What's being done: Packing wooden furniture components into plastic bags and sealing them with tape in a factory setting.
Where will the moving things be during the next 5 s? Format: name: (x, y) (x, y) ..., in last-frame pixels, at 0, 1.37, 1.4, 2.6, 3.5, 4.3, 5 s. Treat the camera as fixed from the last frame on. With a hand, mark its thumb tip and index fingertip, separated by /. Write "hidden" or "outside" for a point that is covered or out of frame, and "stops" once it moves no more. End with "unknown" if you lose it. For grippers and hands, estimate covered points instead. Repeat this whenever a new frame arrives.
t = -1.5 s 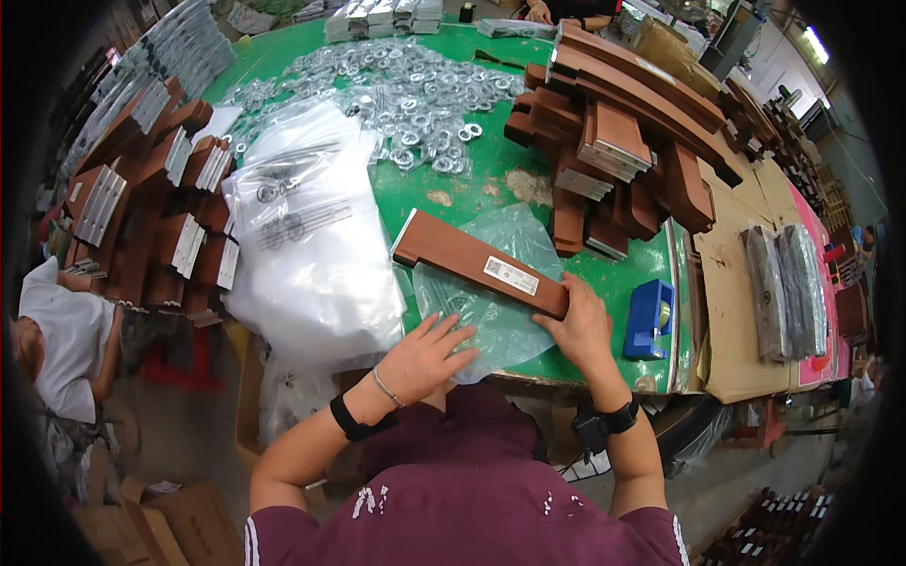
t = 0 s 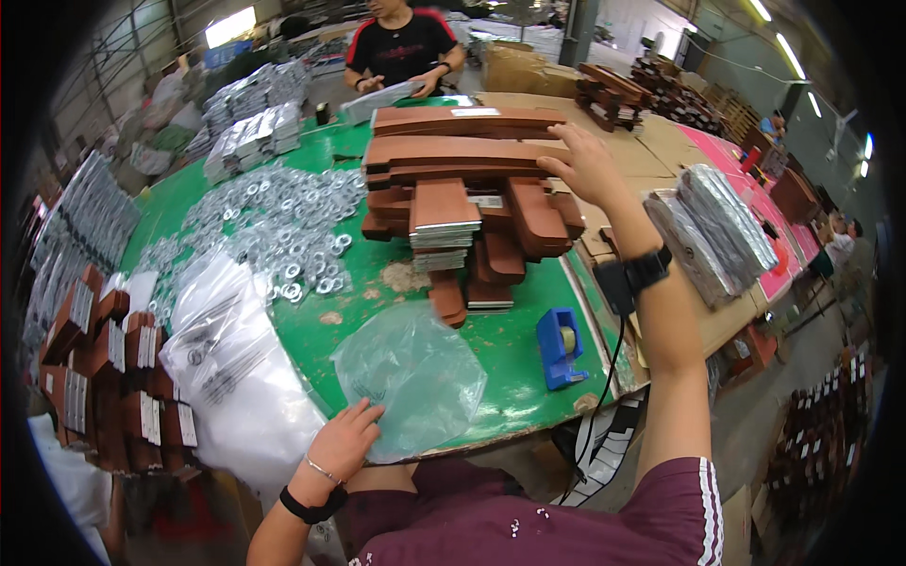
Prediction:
brown wooden furniture leg: (470, 150) (274, 361) (273, 351) (396, 389) (405, 400) (425, 409) (443, 414)
thin translucent plastic bag: (411, 375) (422, 401) (423, 400) (417, 390) (413, 381) (425, 385) (431, 390)
left hand: (362, 441)/(373, 432) (447, 436)/(449, 428) (446, 438)/(450, 430) (386, 449)/(385, 443) (384, 430)/(385, 419) (391, 424)/(380, 401) (385, 401)/(372, 396)
right hand: (547, 165)/(558, 132) (349, 363)/(321, 335) (354, 363)/(331, 332) (472, 406)/(466, 368) (483, 415)/(470, 374) (493, 400)/(503, 392) (495, 395)/(492, 383)

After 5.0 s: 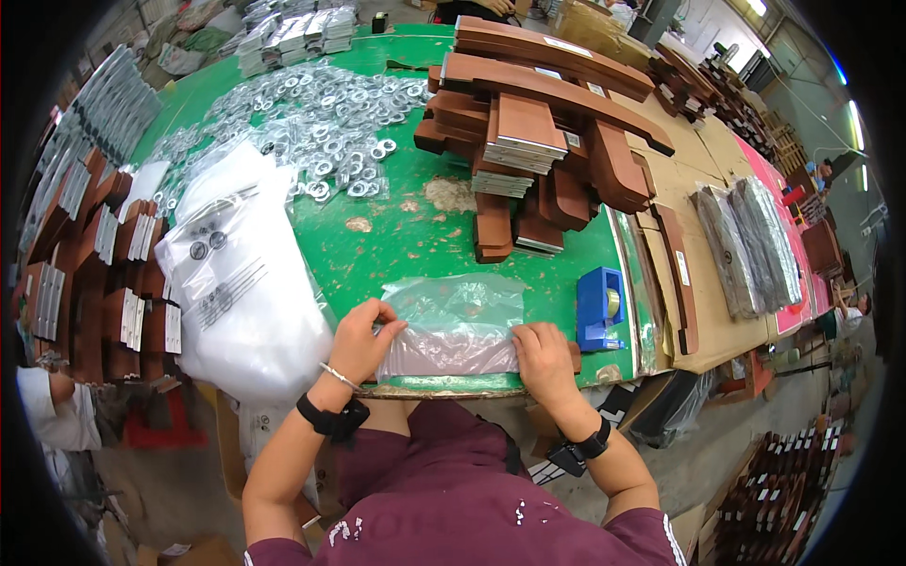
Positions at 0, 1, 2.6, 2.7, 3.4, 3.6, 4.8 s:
brown wooden furniture leg: (460, 354) (451, 345) (475, 341) (471, 341) (464, 343) (470, 343) (464, 352)
brown wooden furniture leg: (559, 93) (559, 93) (559, 93) (559, 93) (559, 93) (559, 93) (538, 91)
thin translucent plastic bag: (453, 325) (458, 318) (453, 306) (457, 304) (459, 308) (473, 308) (470, 325)
left hand: (401, 329)/(388, 321) (385, 389)/(381, 300) (413, 352)/(411, 317) (442, 368)/(439, 325) (457, 359)/(443, 317) (458, 358)/(445, 316) (464, 371)/(450, 327)
right hand: (518, 344)/(518, 330) (491, 344)/(495, 313) (449, 327)/(465, 293) (452, 323)/(468, 291) (480, 311)/(491, 284) (535, 323)/(552, 289) (583, 114)/(586, 83)

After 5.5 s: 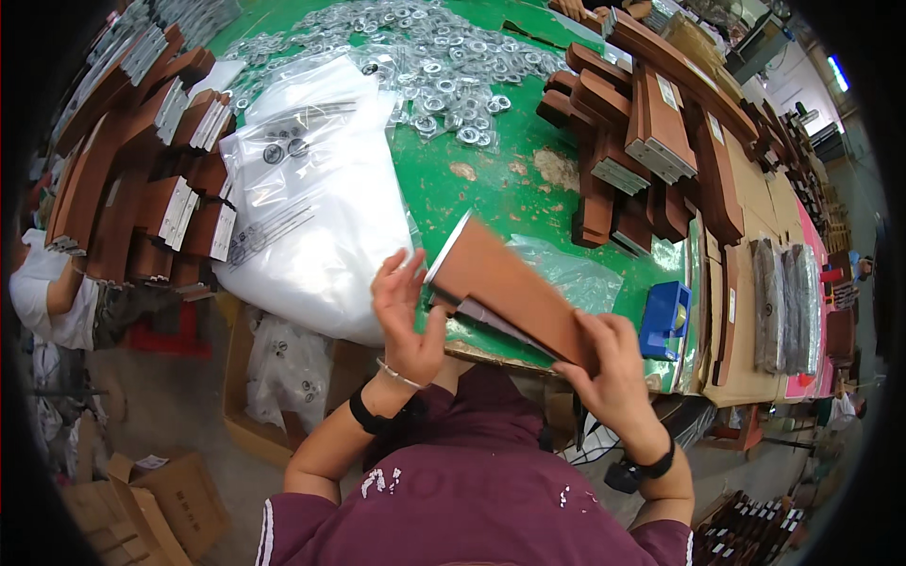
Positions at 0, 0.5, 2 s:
brown wooden furniture leg: (517, 290) (520, 304) (544, 308)
left hand: (435, 311)/(411, 269) (475, 322)/(452, 254) (309, 374)/(300, 363)
right hand: (569, 361)/(589, 308) (545, 350)/(560, 304) (649, 229)/(645, 189)

